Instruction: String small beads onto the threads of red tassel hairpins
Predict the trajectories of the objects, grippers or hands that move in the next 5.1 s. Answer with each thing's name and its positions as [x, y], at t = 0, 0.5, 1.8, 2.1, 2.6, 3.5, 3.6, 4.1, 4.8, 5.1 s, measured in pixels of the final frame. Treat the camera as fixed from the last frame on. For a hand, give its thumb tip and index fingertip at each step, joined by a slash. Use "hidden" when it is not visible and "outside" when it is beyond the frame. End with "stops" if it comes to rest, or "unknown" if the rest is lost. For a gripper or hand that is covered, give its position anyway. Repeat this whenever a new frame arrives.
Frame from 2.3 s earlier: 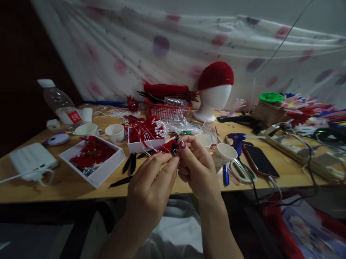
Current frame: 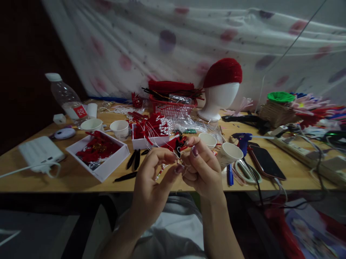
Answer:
thin clear beading thread: [183, 162] [175, 156] [175, 152] [173, 150] [179, 154] [178, 153] stops
left hand: [179, 161]/[175, 162] [173, 159]/[173, 161] [177, 155]/[173, 158] [171, 152]/[173, 158] [180, 160]/[178, 157] [174, 157]/[182, 154] [174, 157]/[182, 154] [174, 155]/[181, 161] stops
right hand: [191, 147]/[188, 147] [181, 151]/[179, 150] [178, 144]/[180, 152] [180, 144]/[182, 151] [179, 145]/[180, 151] [183, 146]/[181, 150] [183, 145]/[181, 149] [181, 146]/[181, 154] stops

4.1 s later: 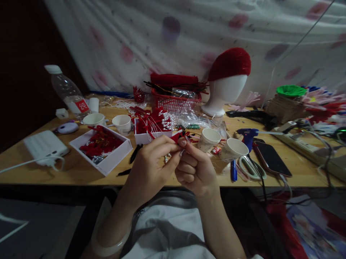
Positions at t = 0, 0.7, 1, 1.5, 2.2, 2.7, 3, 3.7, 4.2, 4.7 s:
thin clear beading thread: [181, 149] [180, 148] [180, 148] [180, 148] [176, 145] [169, 143] [156, 141] [166, 141] [179, 142] [173, 139]
left hand: [179, 150]/[185, 156] [178, 151]/[186, 155] [178, 151]/[184, 154] [177, 151]/[183, 155] [173, 148]/[177, 154] [155, 138]/[151, 145] [126, 132]/[125, 140] [138, 141]/[131, 138] [161, 146]/[161, 148] [151, 135]/[148, 143]
right hand: [186, 141]/[186, 149] [183, 141]/[185, 149] [186, 143]/[185, 148] [180, 142]/[185, 147] [185, 143]/[185, 148] [184, 142]/[187, 144] [188, 138]/[192, 143] [198, 139]/[200, 143] [205, 140]/[203, 142] [205, 138]/[205, 142]

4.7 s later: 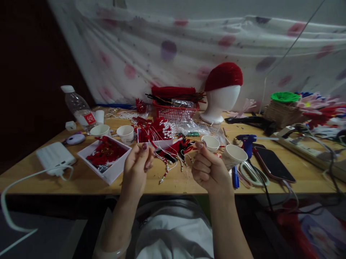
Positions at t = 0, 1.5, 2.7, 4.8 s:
thin clear beading thread: [172, 147] [169, 147] [176, 153] [121, 145]
left hand: [152, 144]/[150, 152] [141, 145]/[136, 153] [159, 159]/[157, 167] unknown
right hand: [201, 146]/[202, 149] [200, 143]/[196, 147] [214, 135]/[210, 150] [195, 138]/[201, 153]

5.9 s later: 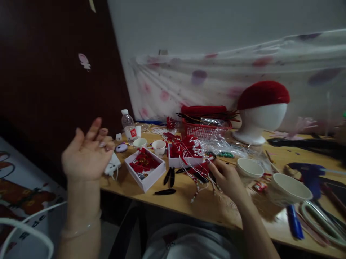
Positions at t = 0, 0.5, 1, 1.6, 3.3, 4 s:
thin clear beading thread: [111, 144] [150, 141] [196, 150] [196, 145] [253, 168] [235, 170]
left hand: [75, 130]/[95, 122] [122, 125]/[157, 127] [184, 141]/[200, 138] [183, 139]/[185, 138] [220, 171]/[215, 174] [227, 169]/[233, 169]
right hand: [207, 162]/[212, 173] [222, 157]/[218, 158] [207, 152]/[200, 152] [223, 158]/[216, 160] unknown

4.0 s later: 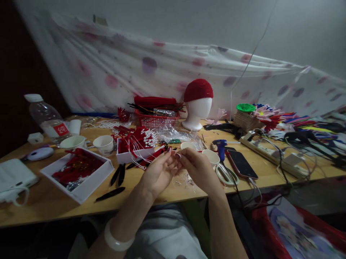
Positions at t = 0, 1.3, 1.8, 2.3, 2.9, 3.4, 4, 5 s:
thin clear beading thread: [175, 153] [164, 157] [166, 150] [169, 148] [169, 157] [171, 165] [169, 169] [165, 172]
left hand: [171, 153]/[174, 152] [163, 158]/[162, 166] [151, 152]/[148, 156] [145, 151]/[144, 153] [164, 153]/[166, 153] [172, 164]/[175, 164] [169, 167]/[170, 172] [166, 166]/[164, 174]
right hand: [179, 156]/[178, 162] [172, 151]/[170, 152] [191, 144]/[188, 145] [201, 142]/[197, 143] [173, 159]/[171, 163] [169, 166]/[166, 172] [167, 170]/[165, 175] [165, 172]/[172, 173]

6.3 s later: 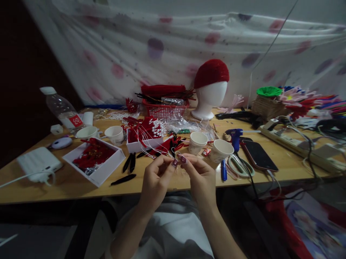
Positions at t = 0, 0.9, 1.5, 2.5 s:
right hand: [181, 159]/[180, 159] [181, 163]/[179, 162] [186, 161]/[186, 164] [183, 166]/[181, 164]

